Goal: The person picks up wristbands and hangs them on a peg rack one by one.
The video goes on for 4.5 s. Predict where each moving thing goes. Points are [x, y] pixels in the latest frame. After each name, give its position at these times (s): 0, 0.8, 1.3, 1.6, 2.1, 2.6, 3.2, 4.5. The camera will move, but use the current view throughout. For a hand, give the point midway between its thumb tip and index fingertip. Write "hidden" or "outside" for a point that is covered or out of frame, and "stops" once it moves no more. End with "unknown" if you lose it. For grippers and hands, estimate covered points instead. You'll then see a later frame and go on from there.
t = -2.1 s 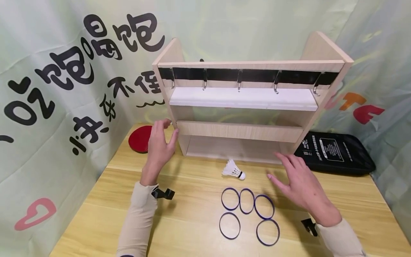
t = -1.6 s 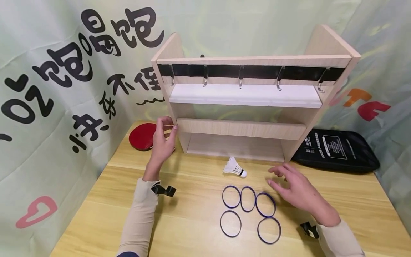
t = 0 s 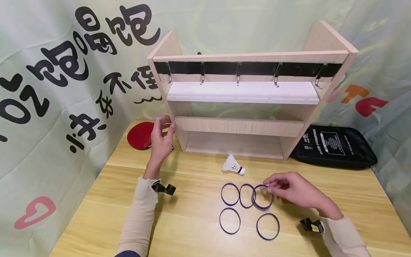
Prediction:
blue silicone wristband: [263, 197] [271, 165] [287, 140] [302, 123] [318, 97] [319, 95] [307, 98] [311, 97]
right hand: [270, 189] [286, 167] [307, 144] [323, 126] [340, 98] [341, 95] [331, 108] [300, 140]

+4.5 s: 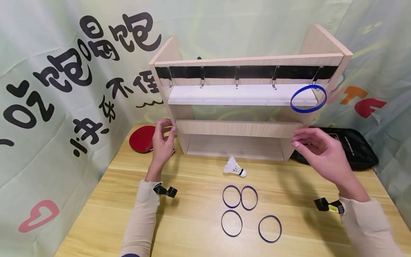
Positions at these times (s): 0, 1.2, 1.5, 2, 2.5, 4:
right hand: [299, 141] [261, 177] [256, 183] [252, 186] [251, 188] [254, 188]

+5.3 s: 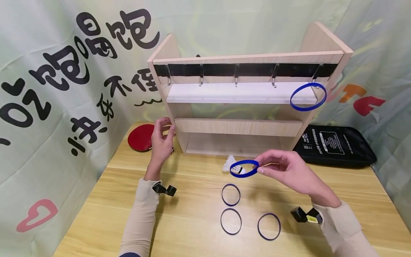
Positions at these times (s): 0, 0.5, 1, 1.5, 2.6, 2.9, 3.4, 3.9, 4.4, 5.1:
blue silicone wristband: [245, 168] [249, 146] [259, 122] [274, 100] [275, 100] [273, 101] [270, 96] stops
right hand: [262, 168] [268, 148] [277, 127] [291, 107] [288, 111] [283, 115] [281, 116] [278, 126] [263, 142] [245, 164]

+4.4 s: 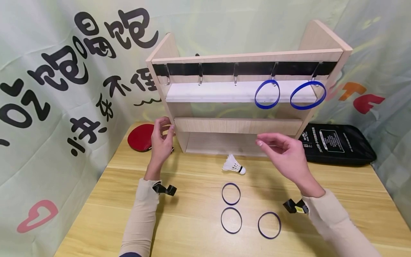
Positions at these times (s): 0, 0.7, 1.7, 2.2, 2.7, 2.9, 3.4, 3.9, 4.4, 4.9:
blue silicone wristband: [231, 194] [231, 194] [231, 194] [231, 194] [231, 195] [231, 197] [234, 197] [228, 190] [226, 182] [227, 170]
right hand: [263, 141] [244, 164] [234, 183] [236, 187] [237, 189] [238, 189] [239, 189] [237, 186] [238, 180] [239, 171]

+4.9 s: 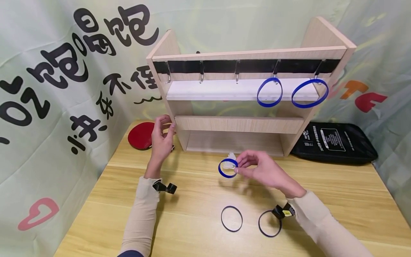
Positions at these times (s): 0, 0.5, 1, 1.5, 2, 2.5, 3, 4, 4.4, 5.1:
blue silicone wristband: [228, 168] [230, 154] [230, 141] [230, 123] [237, 105] [241, 93] [245, 92] [237, 93] stops
right hand: [240, 170] [243, 156] [245, 143] [245, 125] [252, 107] [256, 95] [259, 97] [254, 112] [256, 125] [257, 146]

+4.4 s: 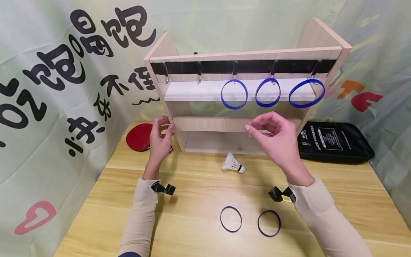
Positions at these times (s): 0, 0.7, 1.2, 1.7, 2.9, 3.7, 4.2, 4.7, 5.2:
blue silicone wristband: [231, 219] [231, 219] [231, 219] [231, 219] [231, 219] [231, 220] [231, 217] [223, 213] [219, 200]
right hand: [253, 125] [255, 146] [252, 162] [242, 178] [236, 205] [234, 212] [234, 208] [232, 204] [230, 195]

